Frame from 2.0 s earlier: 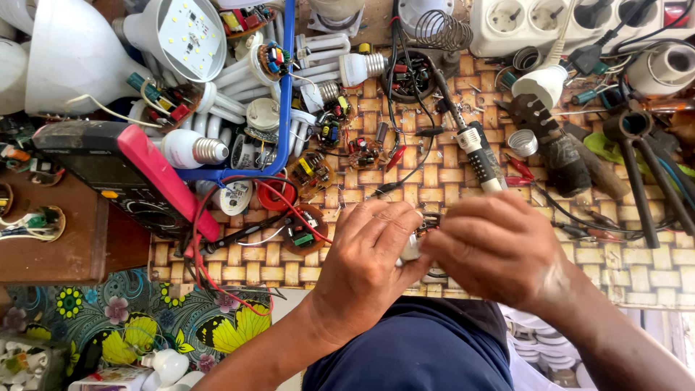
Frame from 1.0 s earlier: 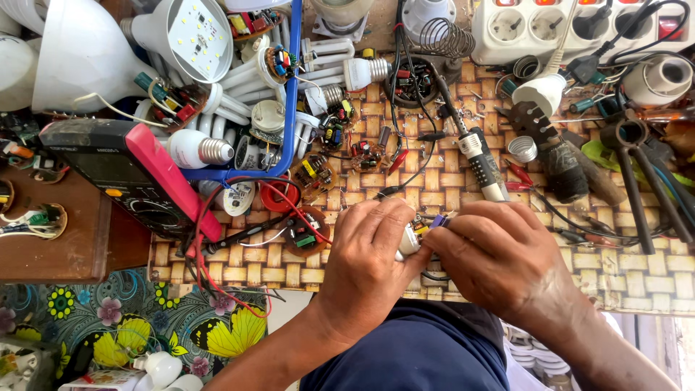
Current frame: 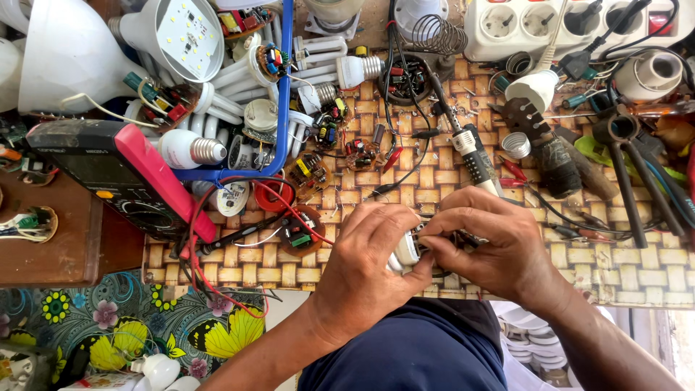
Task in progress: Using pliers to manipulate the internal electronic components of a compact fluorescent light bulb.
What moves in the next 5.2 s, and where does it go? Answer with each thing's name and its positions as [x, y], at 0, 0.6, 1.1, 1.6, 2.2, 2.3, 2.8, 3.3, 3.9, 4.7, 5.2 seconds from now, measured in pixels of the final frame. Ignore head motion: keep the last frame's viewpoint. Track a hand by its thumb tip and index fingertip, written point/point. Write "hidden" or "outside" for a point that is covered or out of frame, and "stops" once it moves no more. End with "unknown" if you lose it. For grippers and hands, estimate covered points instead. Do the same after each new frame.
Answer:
white spiral CFL bulb with exposed circuit board: [405, 249] [406, 246] [380, 229] [372, 235] [367, 227] [369, 224] [374, 223] stops
dark-handled needle-nose pliers: hidden hidden [449, 223] [460, 220] [528, 194] [520, 194] [438, 237] [435, 232] [432, 234] [435, 225] [438, 236]
left hand: [425, 247]/[420, 221] [422, 239]/[411, 218] [394, 222]/[381, 205] [391, 230]/[371, 210] [387, 220]/[368, 201] [386, 216]/[368, 199] [385, 219]/[372, 198] [388, 220]/[375, 200] stops
right hand: [423, 238]/[427, 232] [420, 237]/[423, 228] [446, 237]/[454, 209] [458, 228]/[466, 213] [544, 203]/[510, 187] [538, 207]/[497, 184] [434, 243]/[456, 251] [433, 241]/[453, 244] [429, 244]/[461, 255] [435, 238]/[465, 238] [432, 247]/[468, 256]

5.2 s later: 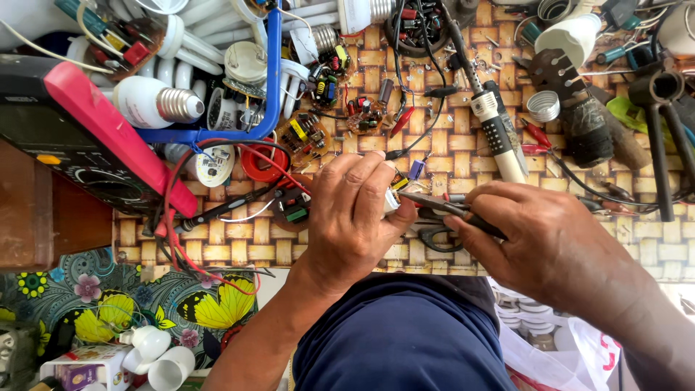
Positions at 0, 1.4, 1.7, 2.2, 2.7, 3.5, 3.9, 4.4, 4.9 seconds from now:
dark-handled needle-nose pliers: [456, 211] [451, 216] [452, 214] [454, 214] [454, 216] [456, 214] [456, 214] [451, 226] [459, 215]
right hand: [449, 223]/[489, 234] [449, 230]/[482, 245] [449, 228]/[472, 237] [452, 228]/[478, 240] [449, 228]/[481, 241] [449, 227]/[478, 236] [447, 227]/[476, 236] [448, 239]/[479, 253] [460, 233]/[473, 232]

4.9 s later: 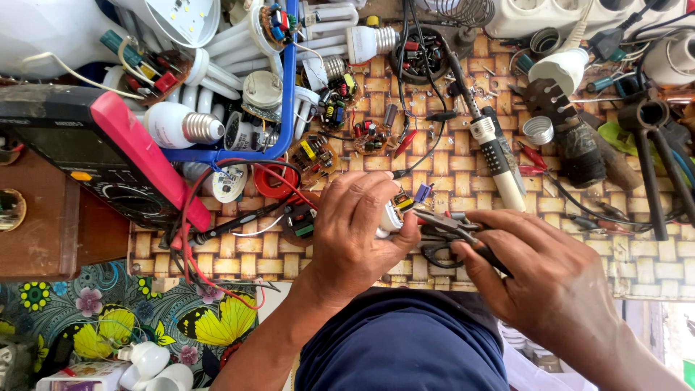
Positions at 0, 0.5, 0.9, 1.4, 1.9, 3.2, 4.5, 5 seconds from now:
dark-handled needle-nose pliers: [459, 229] [454, 225] [453, 226] [454, 223] [441, 211] [443, 215] [448, 218] [445, 227]
right hand: [461, 246]/[473, 246] [448, 240]/[476, 248] [449, 239]/[464, 240] [448, 234]/[476, 247] [435, 221]/[468, 232] [435, 226]/[465, 235] [437, 226]/[471, 239] [440, 240]/[476, 254]

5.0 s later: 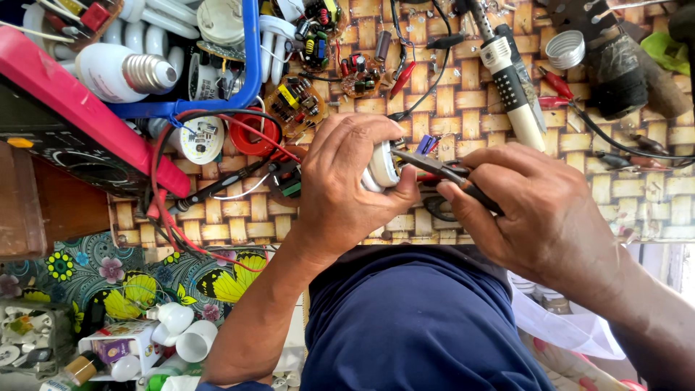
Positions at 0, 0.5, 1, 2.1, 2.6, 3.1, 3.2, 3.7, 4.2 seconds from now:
right hand: [444, 189]/[485, 203] [447, 185]/[486, 200] [451, 186]/[476, 196] [452, 189]/[492, 208] [442, 177]/[481, 193] [447, 181]/[475, 194] [447, 183]/[472, 195] [448, 184]/[475, 188] [450, 184]/[489, 201]

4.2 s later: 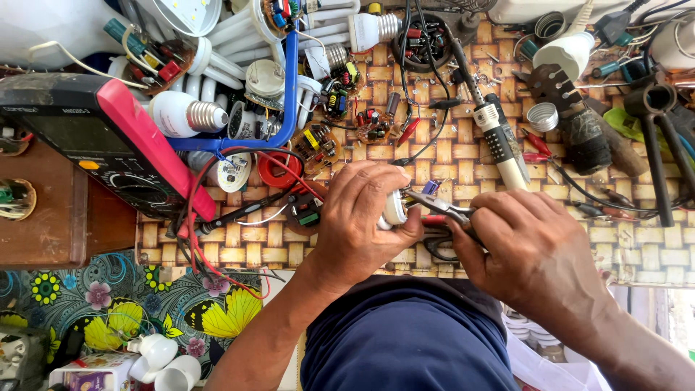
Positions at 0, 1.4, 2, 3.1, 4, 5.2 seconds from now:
right hand: [448, 221]/[481, 237] [449, 227]/[469, 235] [449, 224]/[481, 240] [448, 225]/[478, 240] [450, 231]/[487, 251] [443, 227]/[466, 233]

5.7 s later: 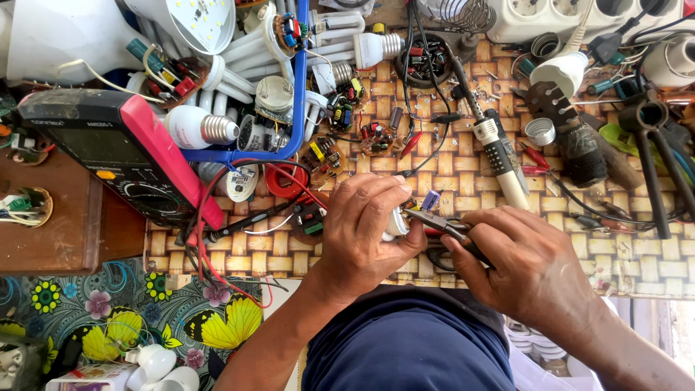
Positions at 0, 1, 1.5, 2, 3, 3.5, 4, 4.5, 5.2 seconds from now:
white spiral CFL bulb with exposed circuit board: [396, 222] [399, 226] [396, 227] [400, 227] [398, 226] [387, 216] [404, 221] [401, 209] [421, 224]
dark-handled needle-nose pliers: [452, 229] [458, 224] [460, 219] [463, 222] [460, 221] [480, 216] [463, 197] [462, 199] hidden
left hand: [418, 213]/[408, 192] [426, 222]/[416, 202] [421, 227]/[416, 204] [422, 223]/[418, 204] [423, 224]/[416, 202] [410, 217]/[403, 189] [422, 236]/[413, 192] [384, 179]/[399, 163] [432, 246]/[418, 192]
right hand: [446, 242]/[474, 248] [451, 235]/[488, 244] [477, 216]/[480, 220] [467, 229]/[487, 231] [475, 223]/[488, 230] [490, 208]/[487, 202] [433, 235]/[437, 216] [445, 212]/[472, 208] [451, 219]/[444, 199]

